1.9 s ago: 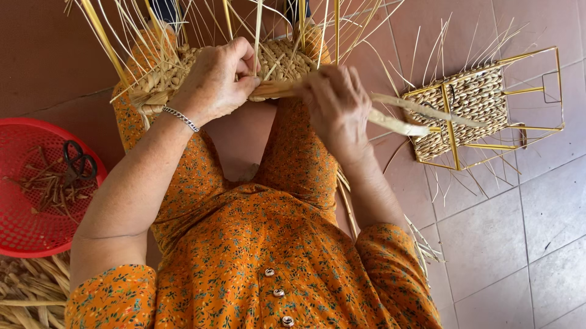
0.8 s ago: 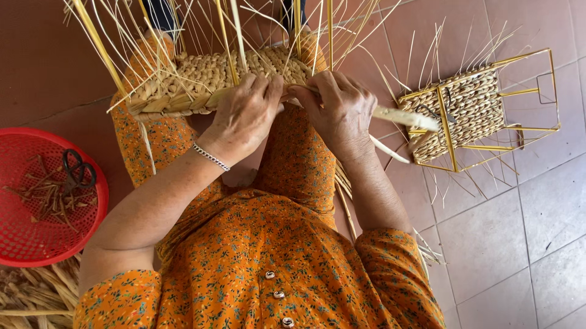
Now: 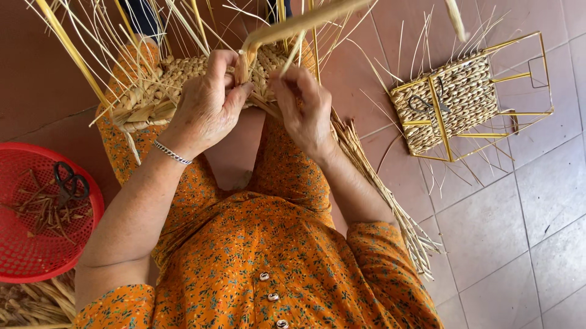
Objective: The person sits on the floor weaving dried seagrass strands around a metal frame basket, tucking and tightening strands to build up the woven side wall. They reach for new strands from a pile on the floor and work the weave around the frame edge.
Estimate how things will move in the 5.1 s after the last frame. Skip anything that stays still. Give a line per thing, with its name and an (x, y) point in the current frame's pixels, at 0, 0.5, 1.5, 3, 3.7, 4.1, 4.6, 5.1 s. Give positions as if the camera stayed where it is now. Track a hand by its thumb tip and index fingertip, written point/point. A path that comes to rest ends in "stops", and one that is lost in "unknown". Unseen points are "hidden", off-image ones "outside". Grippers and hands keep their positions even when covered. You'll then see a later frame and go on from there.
large gold wire basket frame with partly woven seagrass: (206, 64) (206, 62) (202, 66) (205, 65) (205, 60) (202, 60) (197, 56) (198, 63)
left hand: (246, 82)/(234, 69) (263, 87)/(257, 90) (252, 85)/(245, 88) (260, 83)/(267, 78) (265, 120)/(279, 87) (284, 91)/(269, 88) (272, 95)/(260, 99) (271, 71)/(266, 61)
right hand: (278, 81)/(277, 74) (284, 97)/(296, 52) (274, 91)/(286, 89) (293, 104)/(301, 107) (300, 103)/(294, 85) (315, 70)/(323, 69) (277, 78)/(307, 76) (305, 96)/(312, 96)

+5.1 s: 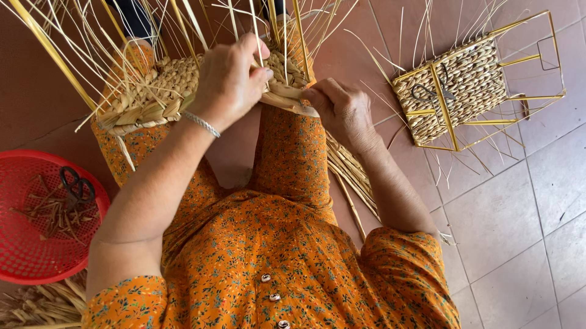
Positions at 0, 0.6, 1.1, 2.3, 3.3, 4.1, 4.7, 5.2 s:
large gold wire basket frame with partly woven seagrass: (194, 62) (193, 59) (191, 56) (184, 55) (179, 63) (177, 63) (189, 66) (189, 65)
left hand: (268, 66)/(262, 57) (267, 70)/outside (260, 87)/(271, 68) (263, 72)/(251, 55) (266, 70)/(258, 71) (272, 71)/(271, 54) (298, 91)/(297, 76) (294, 68)/(286, 45)
right hand: (303, 90)/(310, 90) (297, 118)/(305, 100) (308, 92)/(312, 80) (287, 84)/(283, 75) (288, 90)/(301, 89) (311, 71)/(314, 72) (321, 63)/(330, 62) (331, 52)/(329, 38)

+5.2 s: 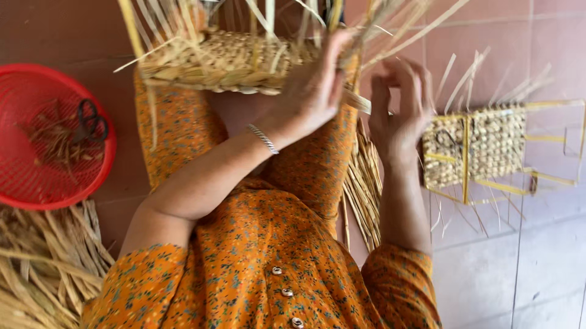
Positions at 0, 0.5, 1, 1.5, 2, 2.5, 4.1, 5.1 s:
large gold wire basket frame with partly woven seagrass: (245, 41) (236, 42) (233, 45) (252, 50) (254, 42) (278, 35) (289, 49) (284, 40)
left hand: (341, 76)/(343, 52) (327, 83)/(329, 78) (309, 101)/(328, 82) (270, 118)/(271, 85) (279, 118)/(283, 90) outside (188, 20)/(175, 6) (281, 7)/outside
right hand: (385, 73)/(389, 59) (361, 47)/(356, 32) (394, 80)/(380, 79) (403, 88)/(395, 82) (402, 98)/(393, 91) (414, 94)/(404, 88) (421, 109)/(413, 102) (422, 99)/(412, 92)

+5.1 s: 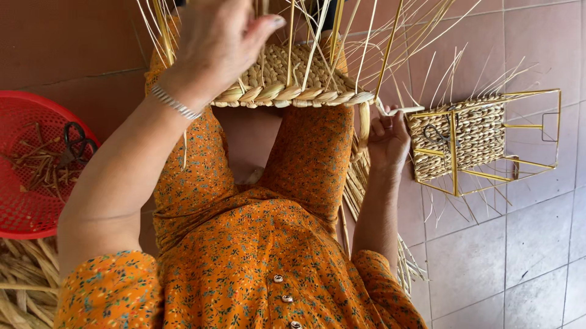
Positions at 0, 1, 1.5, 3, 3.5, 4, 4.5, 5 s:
large gold wire basket frame with partly woven seagrass: (270, 50) (252, 49) (214, 49) (210, 53) (209, 52) (212, 52) (202, 46) outside
long dried seagrass strand: hidden hidden (351, 179) (391, 110) (389, 85) (406, 85) (352, 109) (169, 66)
left hand: (267, 20)/(243, 12) (235, 52)/(233, 63) (110, 73)/(124, 80) (296, 86)/(296, 82) (293, 91)/(289, 88) (290, 87)/(295, 90) (304, 67)/(290, 70) outside
right hand: (408, 98)/(398, 92) (373, 134)/(373, 132) (348, 144)/(347, 138) (323, 86)/(323, 84) (314, 111)/(323, 104) (332, 79)/(337, 75) (337, 80)/(334, 83) (272, 39)/(274, 39)

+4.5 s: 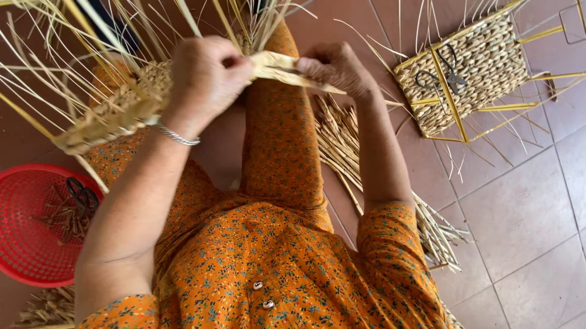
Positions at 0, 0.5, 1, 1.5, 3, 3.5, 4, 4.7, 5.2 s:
large gold wire basket frame with partly woven seagrass: (142, 73) (91, 39) (123, 43) (213, 42) (211, 22) (223, 22) (221, 29) (226, 33) (230, 31)
long dried seagrass strand: (316, 84) (136, 101) (175, 112) (264, 128) (258, 134) (261, 135) (257, 137) (296, 124) (275, 115)
left hand: (251, 58)/(238, 66) (4, 61)/(7, 63) (5, 98)/(13, 95) (140, 106)/(132, 96) (177, 112)/(164, 95) (184, 108)/(177, 105) (168, 90)/(172, 88) (170, 89)/(153, 79) (169, 96)/(175, 89)
right hand: (286, 59)/(292, 63) (223, 41)/(229, 40) outside outside (181, 65)/(186, 67) (154, 69)/(177, 69) (216, 67)/(228, 74) (208, 112)/(220, 109) (221, 128)/(209, 111)

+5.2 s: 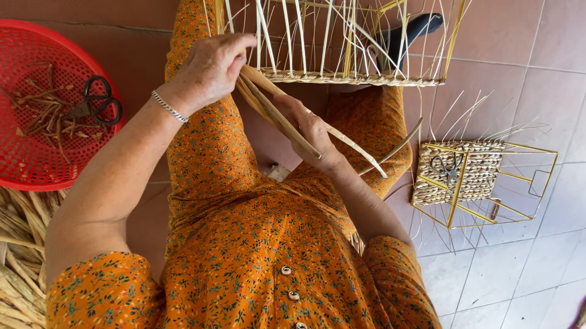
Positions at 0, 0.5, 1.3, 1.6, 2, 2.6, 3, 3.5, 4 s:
large gold wire basket frame with partly woven seagrass: (339, 38) (336, 36) (340, 30) (338, 33) (339, 35) (333, 38) (323, 40) (307, 37) (295, 24)
long dried seagrass strand: (331, 131) (392, 109) (345, 0) outside (374, 77) (372, 85) (322, 94) (315, 98) (297, 93)
left hand: (243, 53)/(254, 51) (251, 77)/(247, 73) (241, 61)/(235, 59) (239, 54)/(235, 46) (254, 79)/(257, 68) (258, 53)/(253, 48) (253, 46)/(249, 44) (233, 46)/(227, 34) (215, 46)/(213, 29)
right hand: (279, 114)/(277, 93) (309, 91)/(308, 81) (256, 53)/(262, 25) (265, 70)/(257, 56) (262, 76)/(263, 53) (266, 59)/(267, 63) (359, 89)/(389, 68) (426, 129)/(429, 129) (327, 60)/(344, 46)

